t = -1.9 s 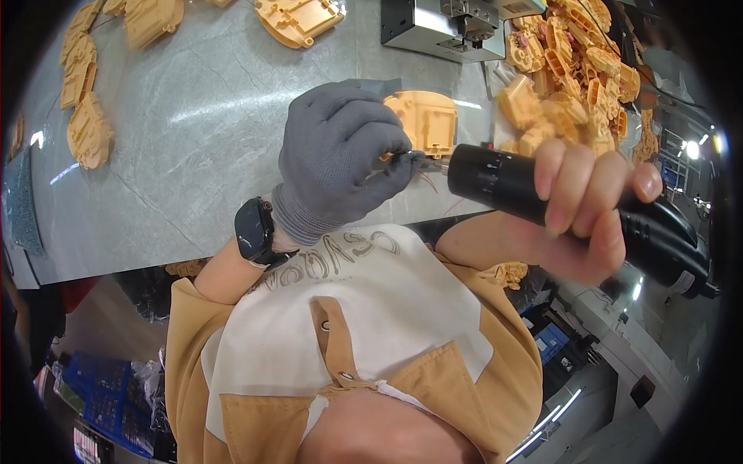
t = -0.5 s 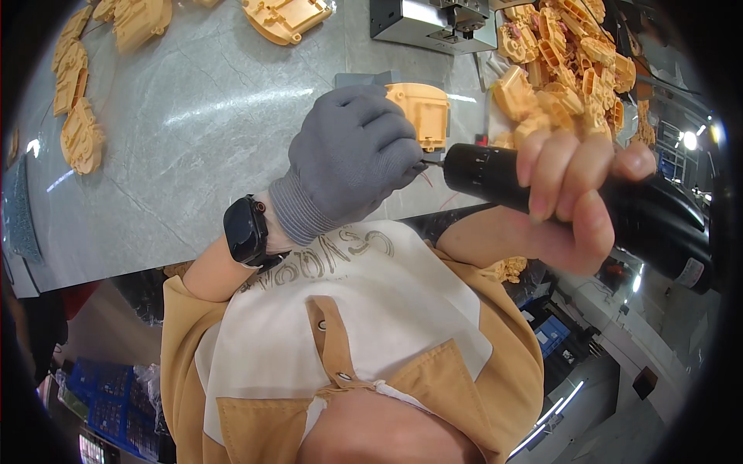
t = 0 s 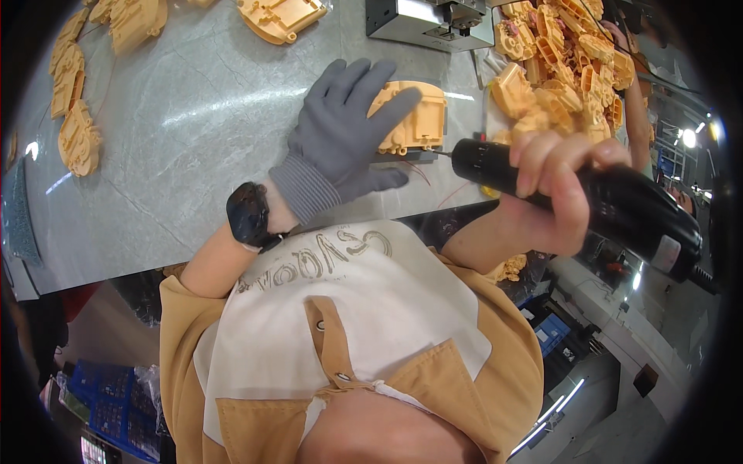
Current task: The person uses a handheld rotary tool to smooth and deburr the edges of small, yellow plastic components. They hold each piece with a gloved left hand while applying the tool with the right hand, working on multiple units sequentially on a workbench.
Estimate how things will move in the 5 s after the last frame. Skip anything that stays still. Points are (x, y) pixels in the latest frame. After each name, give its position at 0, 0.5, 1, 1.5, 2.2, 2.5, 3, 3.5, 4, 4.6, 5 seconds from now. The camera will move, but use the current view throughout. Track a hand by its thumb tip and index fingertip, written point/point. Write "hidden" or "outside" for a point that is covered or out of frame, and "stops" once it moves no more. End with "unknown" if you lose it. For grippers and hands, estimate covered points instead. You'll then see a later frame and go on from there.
black electric rotary tool: (575, 195) (561, 173) (546, 182) (578, 7) (529, 180) (508, 167) (500, 164) (496, 170) (497, 167) (496, 162) (557, 145)
left hand: (390, 158)/(417, 93) (383, 157)/(413, 94) (377, 151)/(403, 98) (381, 148)/(396, 73) (378, 146)/(391, 70) (377, 147)/(395, 72) (383, 141)/(397, 67) (386, 139)/(395, 70) (386, 139)/(393, 67) (385, 142)/(394, 68) (387, 137)/(388, 62)
right hand: (573, 184)/(617, 137) (537, 144)/(575, 118) (504, 146)/(559, 135) outside (502, 162)/(583, 103) (472, 151)/(539, 97) (474, 160)/(553, 88) (469, 165)/(564, 109) (471, 166)/(554, 107) (473, 160)/(551, 104) (546, 132)/(606, 96)

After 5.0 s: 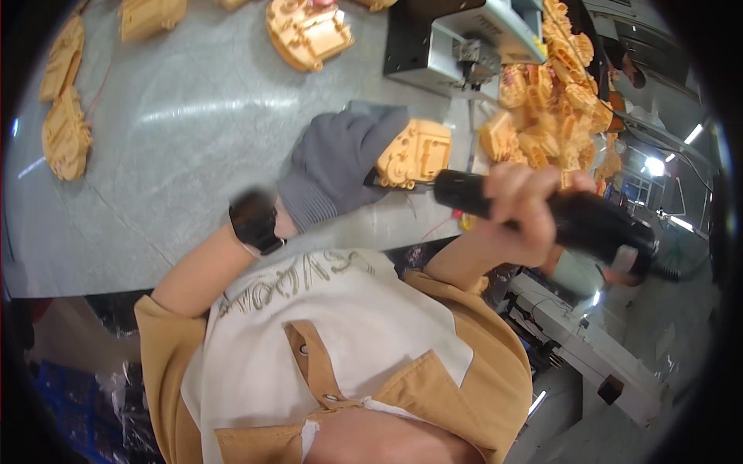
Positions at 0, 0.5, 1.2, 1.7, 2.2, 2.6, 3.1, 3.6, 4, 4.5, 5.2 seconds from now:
black electric rotary tool: (548, 213) (590, 90) (559, 235) (563, 170) (555, 147) (554, 146) (556, 141) (556, 137) (552, 136) (536, 136) (569, 270)
yellow plastic housing: (413, 153) (405, 141) (405, 143) (405, 143) (404, 144) (403, 144) (404, 144) (404, 144) (404, 142) (402, 146) (435, 131)
left hand: (386, 175)/(401, 107) (377, 177)/(391, 103) (380, 175)/(395, 103) (375, 177)/(391, 108) (375, 181)/(390, 107) (376, 181)/(392, 105) (374, 180)/(389, 107) (375, 181)/(390, 106) (375, 178)/(390, 104) (372, 181)/(389, 108) (412, 161)/(389, 100)
right hand: (543, 205)/(592, 175) (604, 79)/(602, 49) (561, 239)/(608, 199) (571, 169)/(600, 113) (558, 144)/(577, 87) (555, 143)/(571, 83) (560, 138)/(578, 80) (554, 131)/(573, 76) (536, 130)/(569, 82) (505, 112)/(551, 93) (595, 292)/(619, 274)

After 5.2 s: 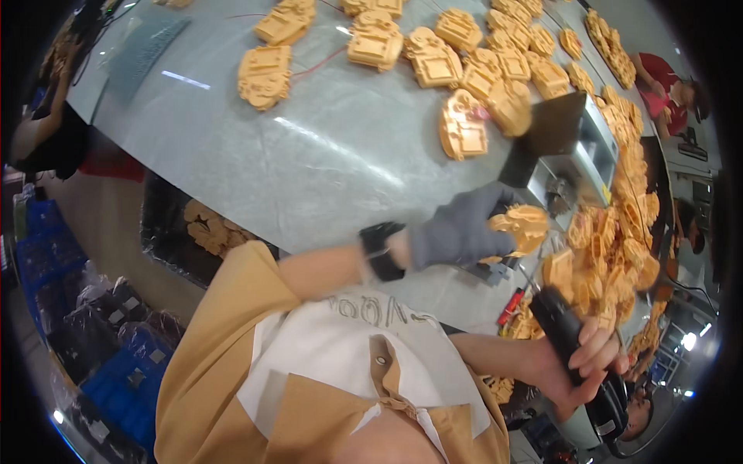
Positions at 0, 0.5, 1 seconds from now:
black electric rotary tool: (580, 357) (564, 337) (566, 363)
left hand: (497, 244)/(496, 201) (189, 175)/(143, 175) (476, 252)/(526, 233)
right hand: (597, 378)/(621, 365) (579, 337)/(597, 322) (576, 374)/(598, 362)

